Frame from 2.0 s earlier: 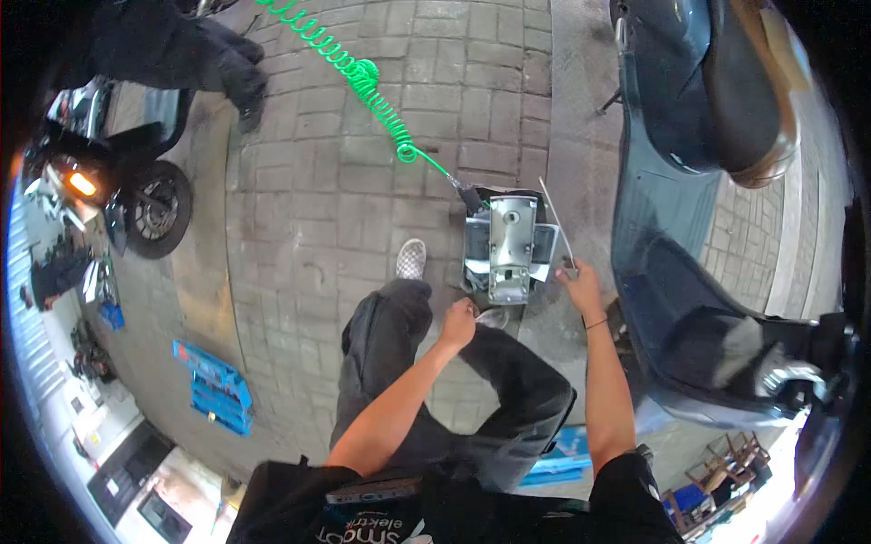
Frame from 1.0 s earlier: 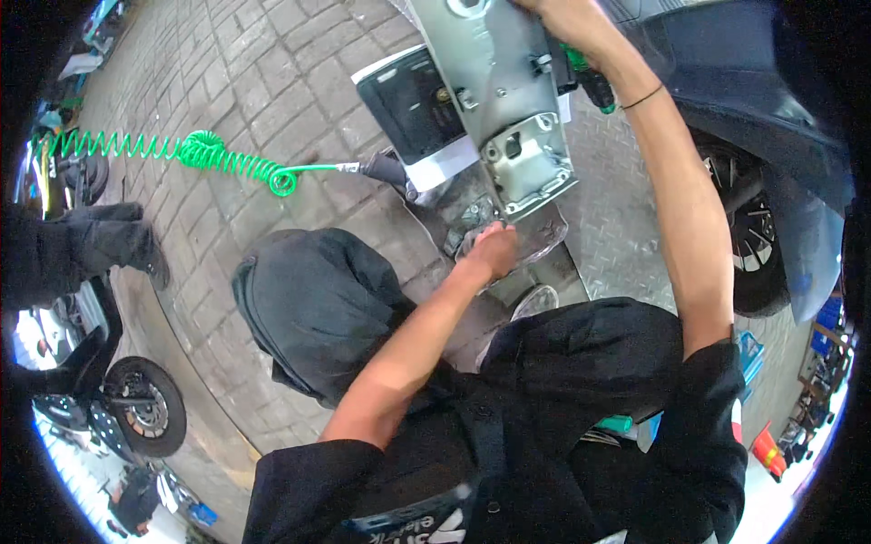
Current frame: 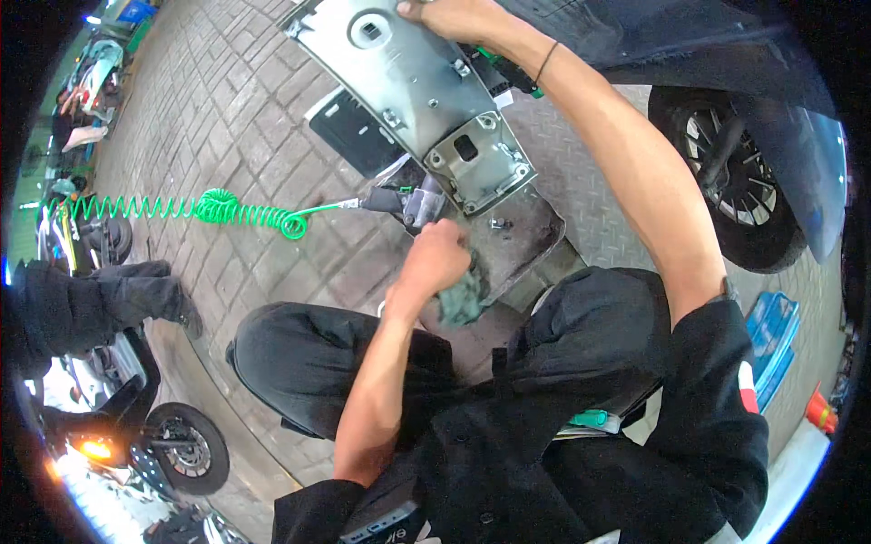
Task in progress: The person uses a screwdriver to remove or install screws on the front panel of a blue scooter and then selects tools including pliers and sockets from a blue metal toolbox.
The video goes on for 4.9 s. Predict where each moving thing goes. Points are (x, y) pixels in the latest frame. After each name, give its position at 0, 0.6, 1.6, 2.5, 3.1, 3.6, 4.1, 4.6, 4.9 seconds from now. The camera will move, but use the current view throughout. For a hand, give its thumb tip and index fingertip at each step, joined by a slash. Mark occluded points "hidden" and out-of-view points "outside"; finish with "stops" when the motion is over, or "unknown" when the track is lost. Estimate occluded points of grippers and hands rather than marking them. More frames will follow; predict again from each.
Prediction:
long screwdriver with green and black handle: (501, 63) (501, 107) (515, 87) (406, 110) (397, 99) (478, 112) (531, 186) (517, 179) (582, 207)
silver metal bracket with black part and paper: (412, 95) (465, 180) (533, 165) (432, 182) (423, 165) (416, 157) (420, 145) (386, 137) (392, 130)
grey-green rag: (460, 294) (287, 317) hidden (266, 163) (340, 234) (406, 294) (408, 273) (365, 256) (389, 224)
pneumatic impact wrench with green coiled hose: (408, 203) (408, 203) (438, 196) (292, 137) (307, 149) (289, 140) stops
grimy shallow tray: (497, 231) (497, 231) (497, 231) (497, 231) (497, 231) (497, 231) (461, 229) (425, 216) (431, 213)
left hand: (453, 246)/(460, 236) (244, 302)/(251, 260) (401, 206)/(414, 186) (272, 137)/(273, 130) (306, 157)/(299, 148) (407, 243)/(409, 254) (396, 233)/(400, 232) (361, 211)/(354, 217) (400, 177)/(390, 184)
right hand: (397, 6)/(417, 3) (433, 101)/(456, 102) (509, 100)/(515, 108) (408, 127)/(419, 126) (399, 111)/(403, 108) (482, 129)/(492, 123) (545, 210)/(545, 206) (516, 193)/(521, 192) (570, 224)/(567, 232)

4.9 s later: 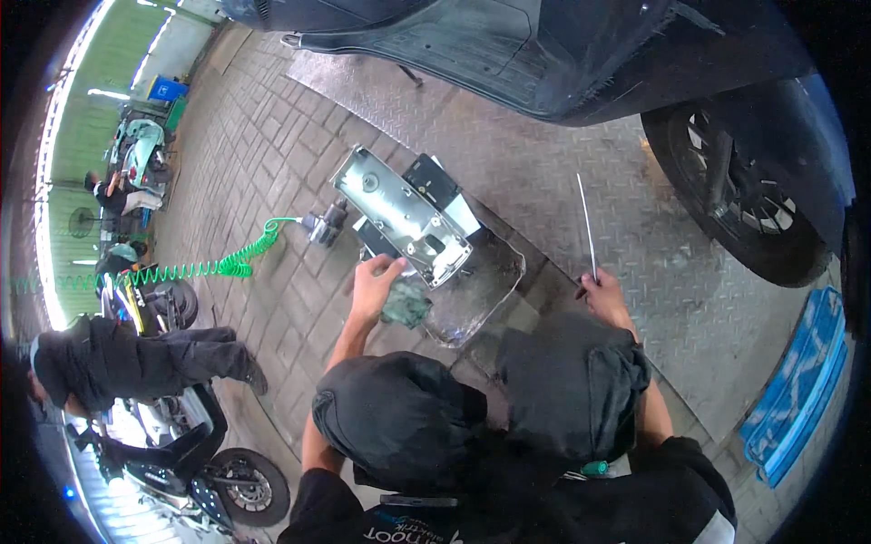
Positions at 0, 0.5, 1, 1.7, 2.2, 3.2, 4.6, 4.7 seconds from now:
long screwdriver with green and black handle: (592, 256) (605, 244) (660, 9) outside outside (409, 65) (499, 182) (500, 194)
grey-green rag: (406, 305) (463, 303) stops
left hand: (405, 264)/(400, 269) (486, 198)/(513, 158) (533, 87)/(532, 100) (542, 97)/(547, 91) (546, 100)/(547, 99) (543, 123)/(554, 111) (546, 123)/(551, 109) (546, 117)/(549, 105)
right hand: (582, 276)/(581, 284) (620, 278)/(614, 260) unknown

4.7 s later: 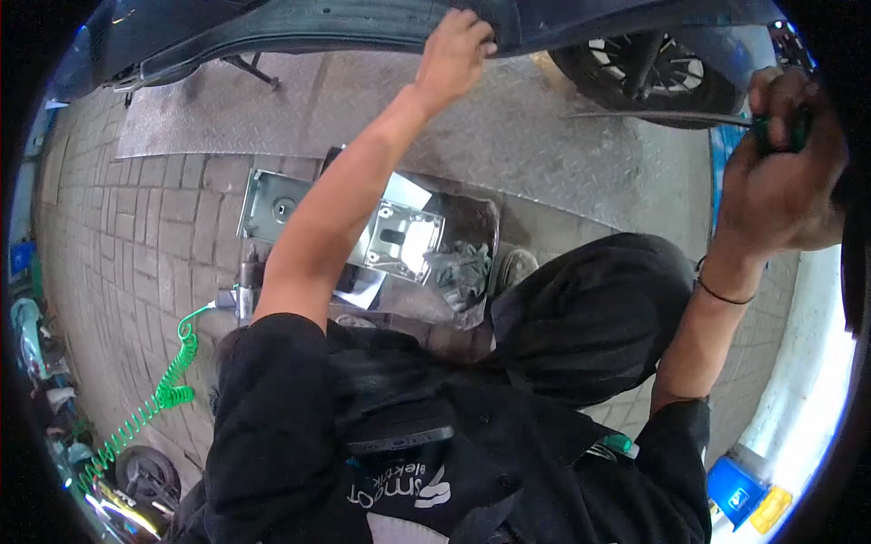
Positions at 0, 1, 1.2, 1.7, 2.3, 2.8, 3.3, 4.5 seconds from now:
long screwdriver with green and black handle: (721, 120) hidden outside outside outside outside stops
left hand: (485, 47)/(487, 34) (486, 8)/outside (508, 18)/(510, 5) (505, 25)/(501, 28) (502, 25)/(500, 30) (493, 27)/(496, 31) (493, 22)/(493, 27) (492, 23)/(490, 27)

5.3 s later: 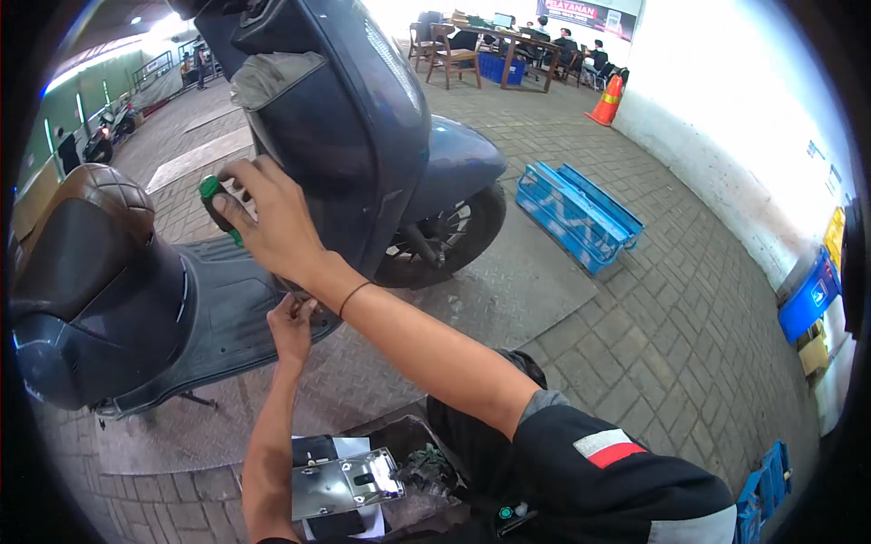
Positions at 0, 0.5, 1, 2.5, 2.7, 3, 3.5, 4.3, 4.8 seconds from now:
long screwdriver with green and black handle: (249, 245) (275, 237) (299, 225) (284, 228) (289, 229) (289, 231) (291, 227) (287, 233) (291, 224)
left hand: (309, 300)/(310, 300) (309, 292)/(313, 291) (313, 290)/(304, 285) (320, 297)/(307, 292) (315, 309)/(304, 296) (304, 320)/(300, 306) (319, 327)/(313, 313) (321, 307)/(310, 309) (323, 300)/(310, 304)
right hand: (214, 211)/(222, 177) (259, 174)/(243, 183) (285, 234)/(283, 236) (285, 220)/(278, 226) (290, 214)/(279, 221) (290, 206)/(279, 220) (292, 207)/(280, 219) (279, 225)/(277, 227) (283, 222)/(279, 224)

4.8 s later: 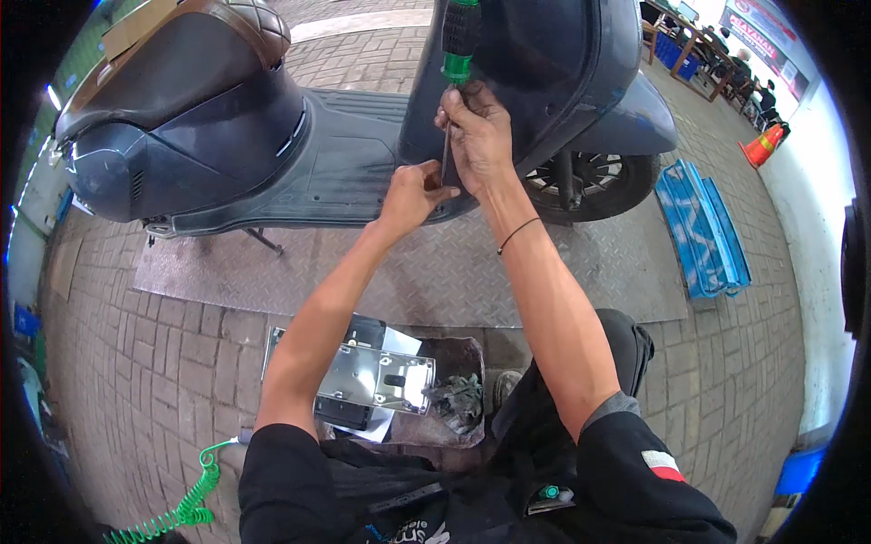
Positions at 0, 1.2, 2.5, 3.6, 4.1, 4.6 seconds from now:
long screwdriver with green and black handle: (453, 95) (442, 95) (458, 93) (323, 194) stops
left hand: (450, 186)/(435, 185) (447, 182)/(433, 177) (425, 205)/(429, 191) (257, 189)/(268, 180) (260, 193)/(271, 185) (266, 213)/(271, 187)
right hand: (452, 86)/(444, 87) (448, 83)/(439, 87) (466, 73)/(446, 77) (309, 196)/(313, 190) stops

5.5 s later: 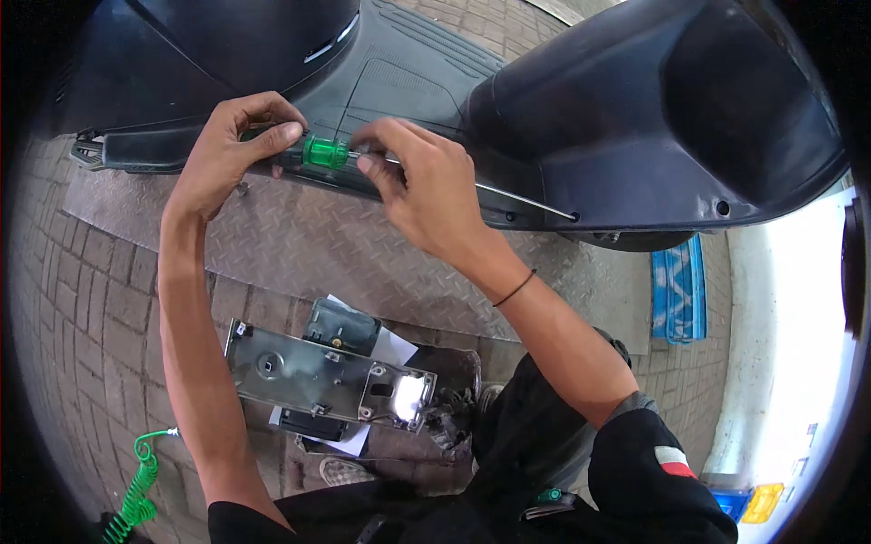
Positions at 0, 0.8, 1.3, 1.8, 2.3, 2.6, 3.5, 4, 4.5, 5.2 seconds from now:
long screwdriver with green and black handle: (388, 163) (391, 162) (389, 157) (385, 155) (386, 159) (386, 144) (393, 160) (387, 177) (375, 185) (421, 292)
left hand: (303, 127)/(301, 129) (277, 118)/(283, 122) (277, 104)/(284, 119) (262, 79)/(287, 96) (278, 79)/(276, 136) (276, 85)/(280, 104) (275, 105)/(278, 100) (281, 192)/(284, 121) (231, 154)/(230, 136) (437, 233)/(403, 166)
right hand: (363, 167)/(364, 137) (300, 169)/(324, 138) (309, 146)/(337, 139) (377, 160)/(385, 148) (379, 160)/(379, 142) (379, 145)/(387, 128) (376, 161)/(386, 146) (366, 170)/(368, 159) (384, 194)/(384, 176) (458, 419)/(455, 412)

